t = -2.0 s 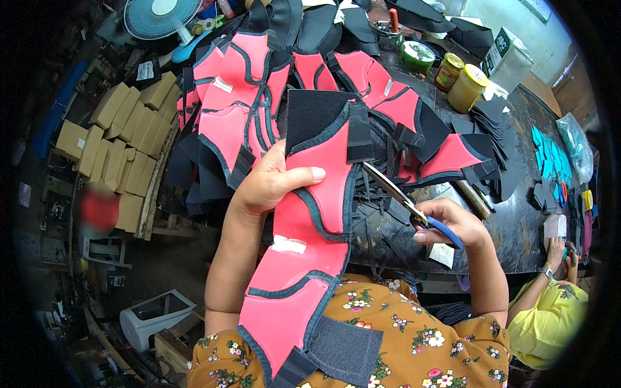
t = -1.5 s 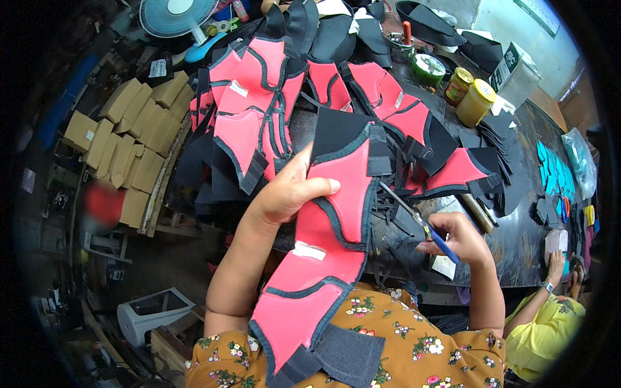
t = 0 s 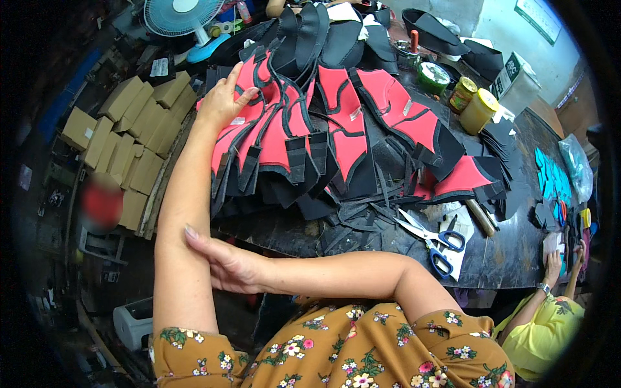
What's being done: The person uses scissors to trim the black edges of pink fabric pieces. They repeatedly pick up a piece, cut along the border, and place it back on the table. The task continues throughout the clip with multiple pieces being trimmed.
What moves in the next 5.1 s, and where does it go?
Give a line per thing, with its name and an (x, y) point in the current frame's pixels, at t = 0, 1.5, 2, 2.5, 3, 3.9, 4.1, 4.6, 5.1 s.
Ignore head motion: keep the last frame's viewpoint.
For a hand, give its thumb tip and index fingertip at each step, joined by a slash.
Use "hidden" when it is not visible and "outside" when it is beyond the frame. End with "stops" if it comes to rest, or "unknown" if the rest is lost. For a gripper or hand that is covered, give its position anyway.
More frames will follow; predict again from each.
pink fabric piece with black trim: (238, 124) (225, 136) (228, 137) (221, 140) (210, 116) (217, 115) (215, 118) (212, 112) (212, 112)
pink fabric piece with black trim: (345, 121) (345, 121) (345, 121) (345, 121) (345, 121) (345, 121) (345, 121) (345, 121) (397, 42)
pink fabric piece with black trim: (398, 112) (398, 112) (398, 112) (398, 112) (398, 112) (407, 109) (416, 106) (436, 109) (453, 125)
left hand: (257, 92)/(240, 63) (255, 123)/(231, 79) (256, 124)/(226, 79) (244, 114)/(205, 70) (193, 64)/(192, 50) (232, 84)/(207, 65) (228, 76)/(204, 54) (363, 120)/(381, 111) (351, 33)/(352, 17)
right hand: (193, 224)/(164, 247) (237, 149)/(274, 114) (327, 134)/(328, 121) (360, 168)/(374, 160) (365, 238)/(358, 218) (427, 167)/(437, 147) (451, 155)/(458, 145) (476, 152)/(483, 145) (450, 264)/(455, 241)

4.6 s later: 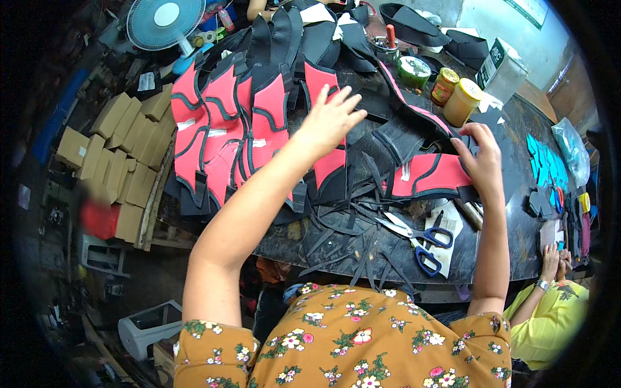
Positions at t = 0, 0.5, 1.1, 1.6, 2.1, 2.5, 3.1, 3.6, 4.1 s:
blue-handled scissors: (415, 236) (417, 235) (448, 201) (423, 157) (425, 205) (429, 225) (416, 232) (414, 227) (397, 218)
pink fabric piece with black trim: (328, 145) (359, 40) (342, 130) (380, 110) (382, 133) (376, 127) (369, 135) (361, 116) (347, 103)
left hand: (340, 121)/(358, 111) (316, 36)/(315, 20) (327, 124)/(329, 110) (346, 155)/(355, 134) (359, 187)/(356, 166) (361, 182)/(362, 162) (338, 186)/(338, 163) (343, 186)/(344, 155) (358, 193)/(359, 172)
right hand: (458, 145)/(466, 137) (438, 261)/(442, 238) (421, 252)/(426, 229) (382, 180)/(395, 174) (409, 232)/(420, 219) (423, 259)/(430, 248) (420, 258)/(431, 249) (409, 254)/(417, 248) (385, 240)/(382, 231)

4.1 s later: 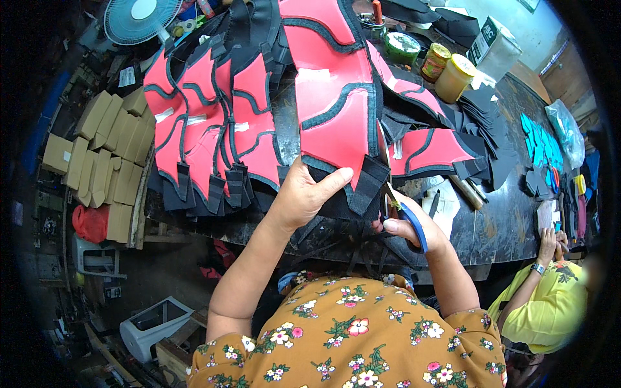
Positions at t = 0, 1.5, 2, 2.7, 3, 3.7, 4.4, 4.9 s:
blue-handled scissors: (392, 199) (423, 246) (398, 194) (396, 198) (401, 203) (397, 215) (396, 204) (395, 195)
pink fabric piece with black trim: (332, 78) (325, 140) (332, 154) (347, 178) (352, 186) (360, 232) (388, 238) (296, 227)
left hand: (348, 174)/(349, 151) (328, 135)/(320, 123) (337, 155)/(335, 148) (331, 154)/(336, 145) (334, 160)/(339, 146) (334, 164)/(336, 146) (351, 173)/(354, 155) (293, 150)/(294, 113)
right hand: (381, 223)/(377, 214) (397, 237)/(389, 219) (393, 220)/(387, 212) (387, 223)/(387, 216) (392, 230)/(396, 225) (385, 234)/(373, 216) (381, 219)/(369, 203) (391, 223)/(395, 221)

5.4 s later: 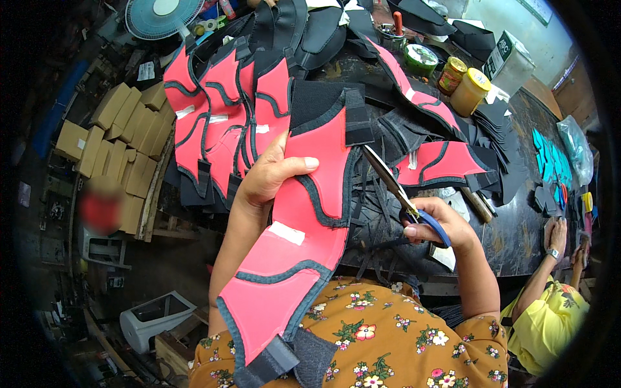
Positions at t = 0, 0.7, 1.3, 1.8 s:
pink fabric piece with black trim: (303, 233) (293, 222) (169, 112) (207, 122)
left hand: (311, 163)/(313, 125) (274, 147)/(268, 108) (134, 53)/(137, 45) (193, 71)/(185, 54)
right hand: (403, 232)/(410, 231) (400, 230)/(412, 225) (402, 224)/(410, 223) (392, 222)/(400, 222)

